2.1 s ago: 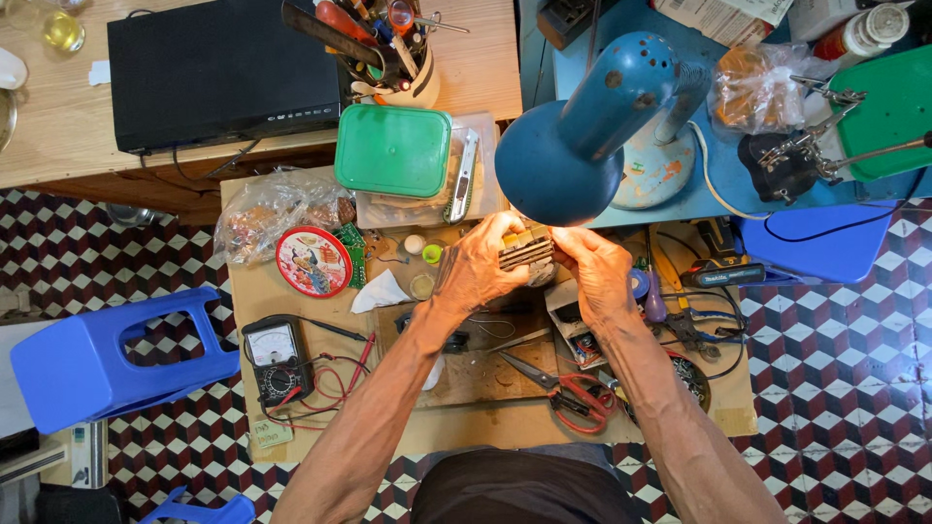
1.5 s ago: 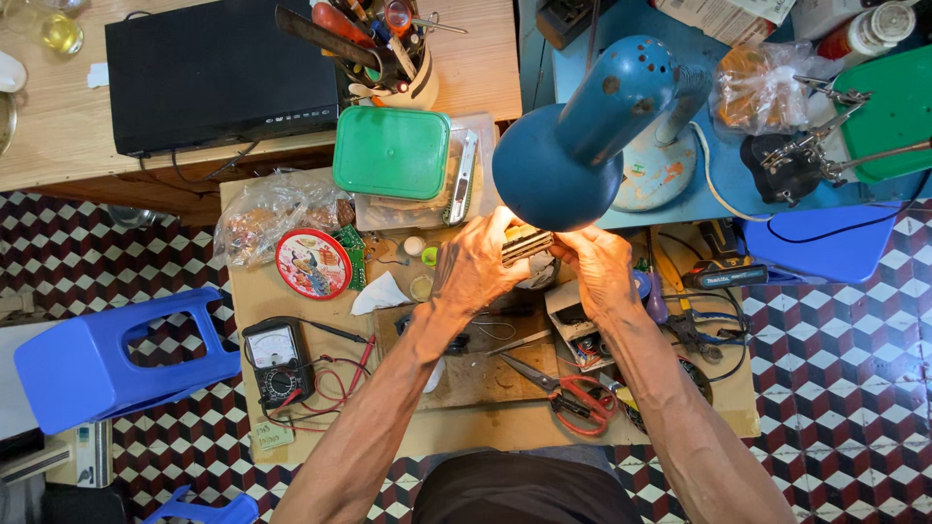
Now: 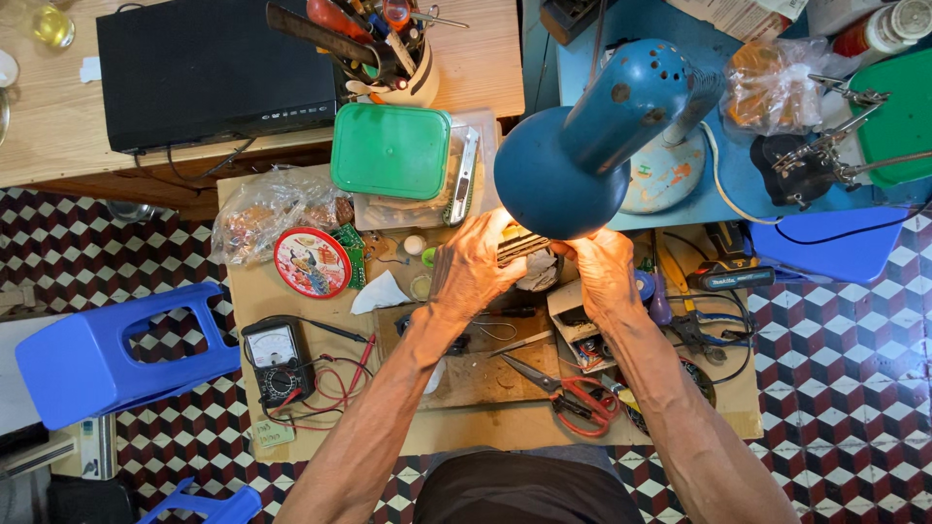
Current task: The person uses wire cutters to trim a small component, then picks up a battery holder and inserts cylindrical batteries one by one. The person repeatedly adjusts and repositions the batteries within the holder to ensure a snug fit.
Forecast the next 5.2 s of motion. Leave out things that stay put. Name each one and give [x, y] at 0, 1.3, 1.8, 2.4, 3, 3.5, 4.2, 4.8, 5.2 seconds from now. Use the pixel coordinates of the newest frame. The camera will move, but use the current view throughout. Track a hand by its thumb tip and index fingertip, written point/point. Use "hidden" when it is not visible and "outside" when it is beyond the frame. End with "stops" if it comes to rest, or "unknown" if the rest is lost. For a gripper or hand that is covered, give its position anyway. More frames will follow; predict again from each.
black battery holder with yellow and grey cells: [523, 243] [512, 239] [514, 238] [538, 251] stops
left hand: [520, 254]/[517, 214] [531, 247]/[512, 224] [486, 231]/[520, 216] [502, 230]/[519, 221] [505, 237]/[521, 223] [509, 240]/[524, 226] stops
right hand: [563, 223]/[555, 224] [570, 209]/[559, 210] [502, 254]/[522, 216] [523, 267]/[548, 210] [528, 261]/[542, 219] stops

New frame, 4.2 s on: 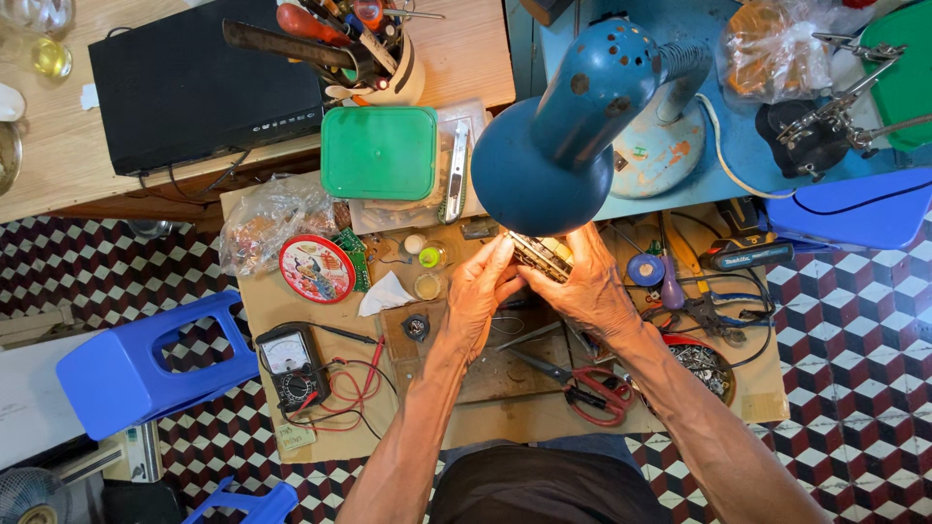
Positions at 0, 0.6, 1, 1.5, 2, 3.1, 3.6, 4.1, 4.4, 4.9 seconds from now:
black battery holder with yellow and grey cells: [540, 256] [541, 259] [539, 258] [535, 259] [537, 261] [528, 259] [540, 280] [543, 308] [546, 317] [538, 343]
left hand: [505, 245]/[521, 229] [505, 250]/[527, 233] [501, 250]/[526, 232] [492, 254]/[518, 241] [500, 259]/[521, 243] [486, 263]/[508, 245] [489, 274]/[513, 259] [507, 321]/[510, 281] [501, 334]/[496, 303] [491, 372]/[479, 348]
right hand: [523, 265]/[541, 215] [528, 268]/[539, 227] [526, 267]/[539, 221] [525, 274]/[537, 227] [524, 274]/[537, 233] [553, 268]/[563, 227] [574, 298]/[564, 269] [600, 310]/[588, 296] [606, 320]/[601, 312] [602, 339]/[601, 334]

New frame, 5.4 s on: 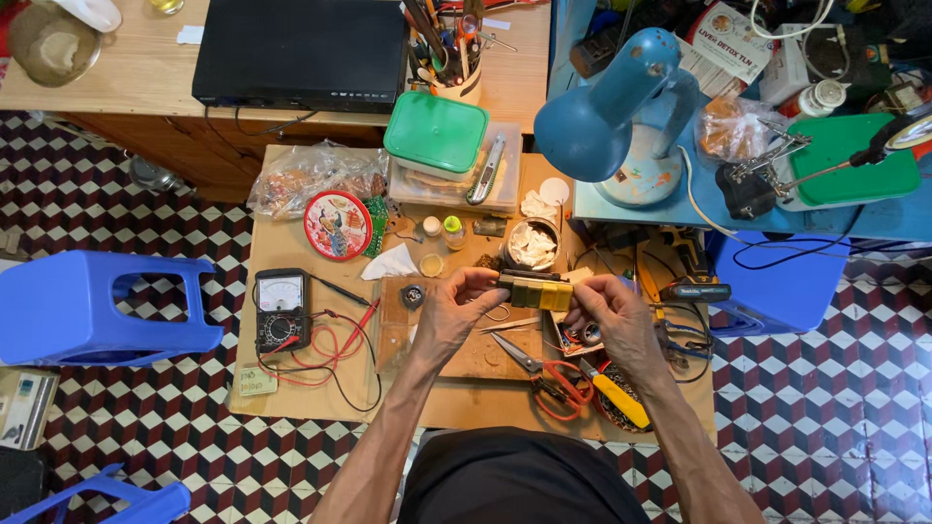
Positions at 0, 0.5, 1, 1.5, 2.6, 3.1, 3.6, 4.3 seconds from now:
black battery holder with yellow and grey cells: [534, 291] [546, 286] [550, 283] [551, 282] [556, 279] [544, 280] [549, 278] [545, 269]
left hand: [502, 295]/[495, 277] [527, 294]/[506, 268] [529, 295]/[510, 268] [515, 295]/[507, 269] [535, 292]/[516, 264] [526, 282]/[507, 256] [511, 275]/[508, 258] [502, 259]/[506, 256]
right hand: [582, 291]/[576, 296] [592, 288]/[584, 292] [597, 290]/[589, 292] [598, 287]/[592, 288] [602, 286]/[596, 283] [590, 288]/[584, 290] [595, 278]/[587, 285] [588, 267]/[583, 279]

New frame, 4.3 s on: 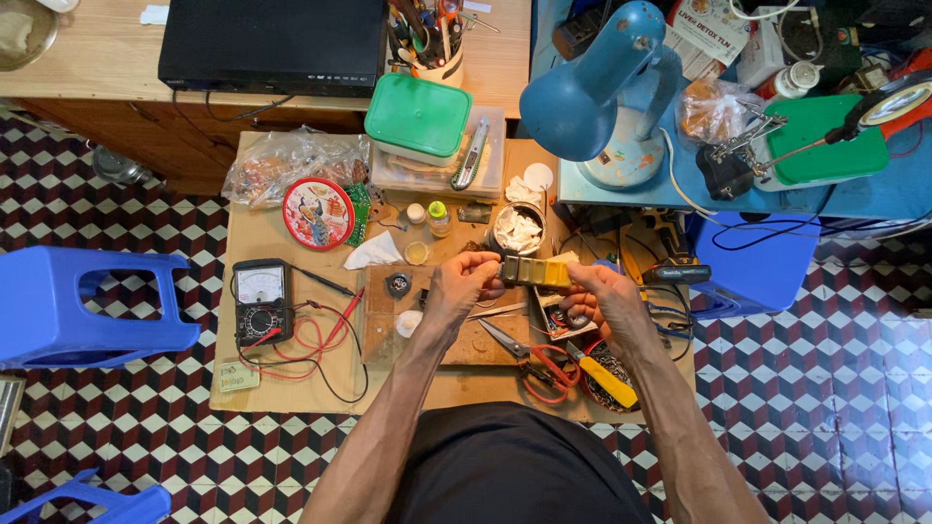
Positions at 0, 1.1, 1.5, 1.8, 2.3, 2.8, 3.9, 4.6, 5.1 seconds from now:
black battery holder with yellow and grey cells: [534, 272] [536, 265] [536, 263] [534, 264] [526, 266] [531, 263] [523, 255] [527, 261] [527, 250]
left hand: [492, 263]/[495, 261] [493, 258]/[498, 257] [515, 258]/[498, 252] [516, 259]/[497, 253] [499, 247]/[498, 262] [489, 254]/[496, 250] [515, 256]/[490, 247] [524, 257]/[492, 239] [484, 248]/[491, 244]
right hand: [576, 268]/[571, 281] [578, 253]/[574, 273] [573, 263]/[572, 272] [573, 263]/[573, 270] [567, 270]/[562, 275] [564, 258]/[563, 271] [564, 257]/[562, 261] [563, 263]/[563, 267] [565, 244]/[567, 257]

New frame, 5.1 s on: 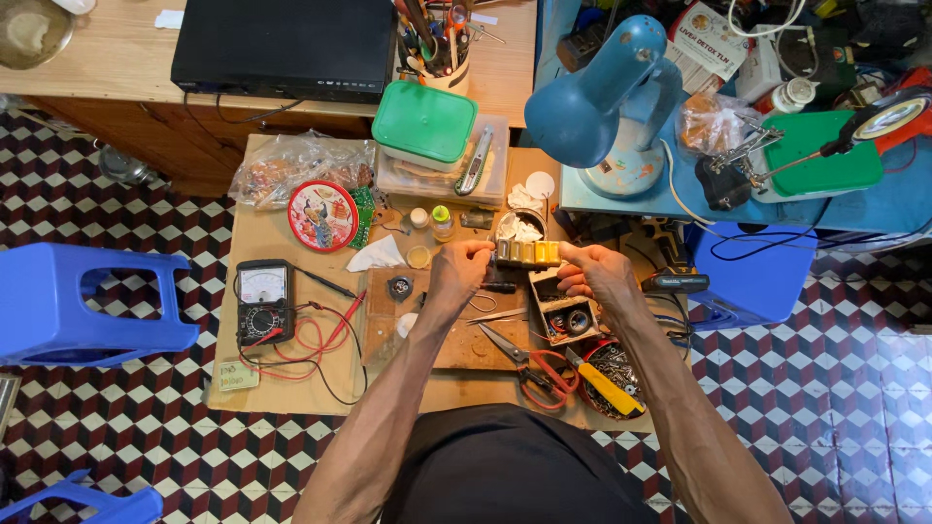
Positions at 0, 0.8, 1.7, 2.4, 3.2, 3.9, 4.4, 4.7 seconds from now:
right hand: [565, 248]/[566, 261] [557, 255]/[566, 268] [548, 259]/[563, 267] [561, 247]/[564, 260] [567, 247]/[568, 256] [567, 252]/[566, 259] [571, 263]/[573, 269] [578, 261]/[585, 267]

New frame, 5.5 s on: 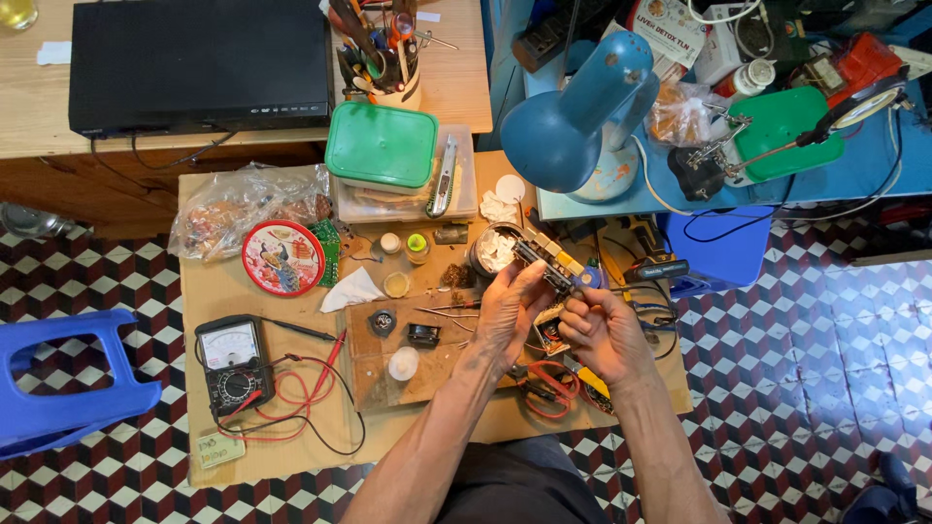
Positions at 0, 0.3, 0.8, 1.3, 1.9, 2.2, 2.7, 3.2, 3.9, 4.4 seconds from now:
black battery holder with yellow and grey cells: [549, 263] [547, 252] [534, 223] [529, 225] [533, 235] [544, 240] [550, 241] [551, 241] [535, 261] [528, 263]
left hand: [534, 269]/[537, 255] [539, 257]/[535, 242] [542, 228]/[526, 210] [536, 226]/[521, 214] [496, 219]/[490, 214] [506, 241]/[497, 223] [509, 250]/[504, 227] [513, 251]/[509, 226] [505, 261]/[492, 257] [485, 267]/[485, 263]
right hand: [590, 287]/[586, 298] [582, 283]/[578, 292] [564, 255]/[559, 263] [556, 254]/[554, 263] [570, 255]/[562, 262] [585, 254]/[585, 248] [590, 250]/[593, 241] [590, 252]/[592, 242] [575, 250]/[568, 259] [576, 251]/[566, 261]

